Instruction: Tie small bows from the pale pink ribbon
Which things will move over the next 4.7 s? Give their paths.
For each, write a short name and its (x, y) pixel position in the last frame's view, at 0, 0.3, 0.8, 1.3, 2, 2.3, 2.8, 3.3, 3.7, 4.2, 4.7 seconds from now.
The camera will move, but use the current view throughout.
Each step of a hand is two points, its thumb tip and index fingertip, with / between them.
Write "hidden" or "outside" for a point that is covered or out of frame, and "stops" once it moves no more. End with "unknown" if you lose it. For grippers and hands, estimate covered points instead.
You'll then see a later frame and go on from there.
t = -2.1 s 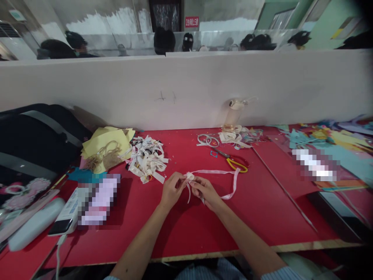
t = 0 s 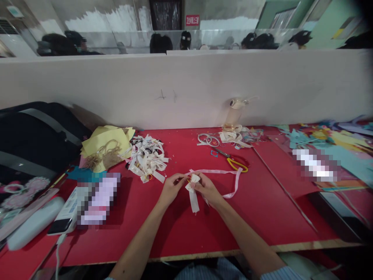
left hand: (187, 178)/(190, 178) (187, 178)/(189, 180) (191, 183)/(189, 182) (190, 182)/(189, 185) (191, 187)/(190, 187) (192, 187)/(190, 187) (192, 187)/(191, 186) (191, 187)/(191, 189) (193, 191)/(188, 190) (193, 189)/(190, 190) (192, 189)/(190, 185)

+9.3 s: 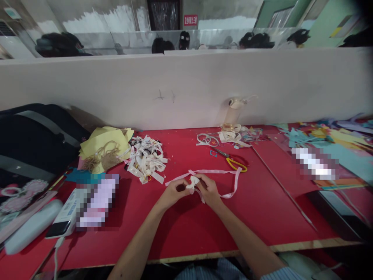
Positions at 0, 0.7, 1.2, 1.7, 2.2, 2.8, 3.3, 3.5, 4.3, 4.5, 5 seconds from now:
left hand: (193, 190)/(191, 190) (193, 190)/(192, 193) (191, 187)/(189, 192) (191, 184)/(190, 188) (188, 184)/(188, 185) (190, 184)/(192, 181) (192, 185)/(190, 186) (192, 186)/(190, 185) (181, 176)/(199, 182) (190, 185)/(200, 184) (191, 188)/(195, 185)
right hand: (195, 180)/(192, 179) (195, 182)/(191, 181) (196, 180)/(193, 180) (197, 178)/(194, 177) (196, 177)/(192, 173) (193, 182)/(190, 180) (195, 182)/(193, 180) (194, 183)/(193, 181) (205, 174)/(199, 176) (212, 170)/(200, 174) (211, 169)/(198, 172)

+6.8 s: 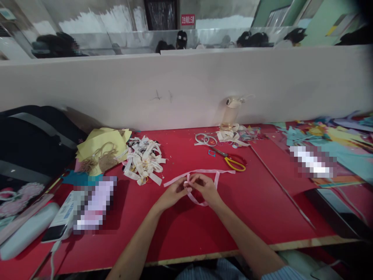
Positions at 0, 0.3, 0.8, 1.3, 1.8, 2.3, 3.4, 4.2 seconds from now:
pale pink ribbon strip: (199, 204) (194, 211) (184, 207) (182, 207) (182, 207) (182, 207) (179, 201) (185, 196)
left hand: (191, 188)/(192, 179) (192, 191)/(194, 191) (189, 189)/(197, 202) (191, 190)/(197, 204) (191, 189)/(197, 203) (190, 188)/(196, 202) (189, 186)/(198, 196) (193, 198)/(202, 193)
right hand: (191, 183)/(192, 183) (195, 179)/(197, 181) (207, 166)/(204, 163) (230, 144)/(226, 142) (223, 140)/(225, 137) (222, 146)/(223, 142) (192, 181)/(184, 177) (199, 175)/(192, 167)

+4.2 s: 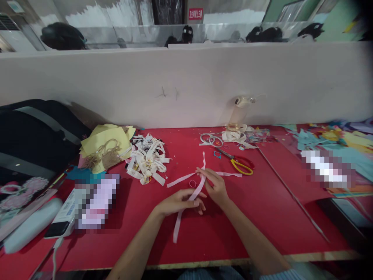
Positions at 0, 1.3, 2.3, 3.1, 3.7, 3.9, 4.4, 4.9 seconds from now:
pale pink ribbon strip: (190, 199) (187, 194) (192, 195) (194, 204) (183, 195) (180, 188) (185, 186) (184, 186)
left hand: (199, 202)/(207, 196) (186, 200)/(192, 208) (193, 190)/(205, 206) (203, 215)/(213, 218) (192, 198)/(196, 203) (187, 188)/(194, 190) (192, 186)/(197, 177) (188, 183)/(193, 172)
right hand: (205, 178)/(198, 169) (216, 167)/(214, 157) (202, 187)/(195, 182) (196, 189)/(188, 185) (192, 192)/(186, 185) (193, 188)/(189, 185) (194, 187)/(193, 191) (190, 195)/(190, 200)

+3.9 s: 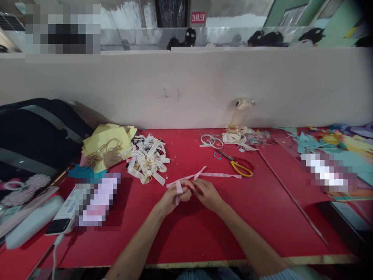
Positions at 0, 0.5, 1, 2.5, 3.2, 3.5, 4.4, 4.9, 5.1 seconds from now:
pale pink ribbon strip: (180, 188) (185, 186) (184, 186) (188, 189) (193, 195) (193, 195) (191, 193) (189, 190) (189, 190)
left hand: (187, 188)/(193, 190) (192, 186)/(197, 177) (188, 183)/(193, 173) (198, 197)/(199, 203) (198, 201)/(195, 214) (200, 200)/(196, 215) (196, 196)/(200, 188) (194, 191)/(197, 178) (195, 191)/(198, 177)
right hand: (193, 189)/(189, 185) (194, 187)/(192, 191) (189, 195)/(189, 200) (201, 186)/(193, 184) (197, 187)/(193, 186) (196, 190)/(192, 189) (195, 191)/(190, 188) (192, 190)/(192, 174) (191, 190)/(191, 174)

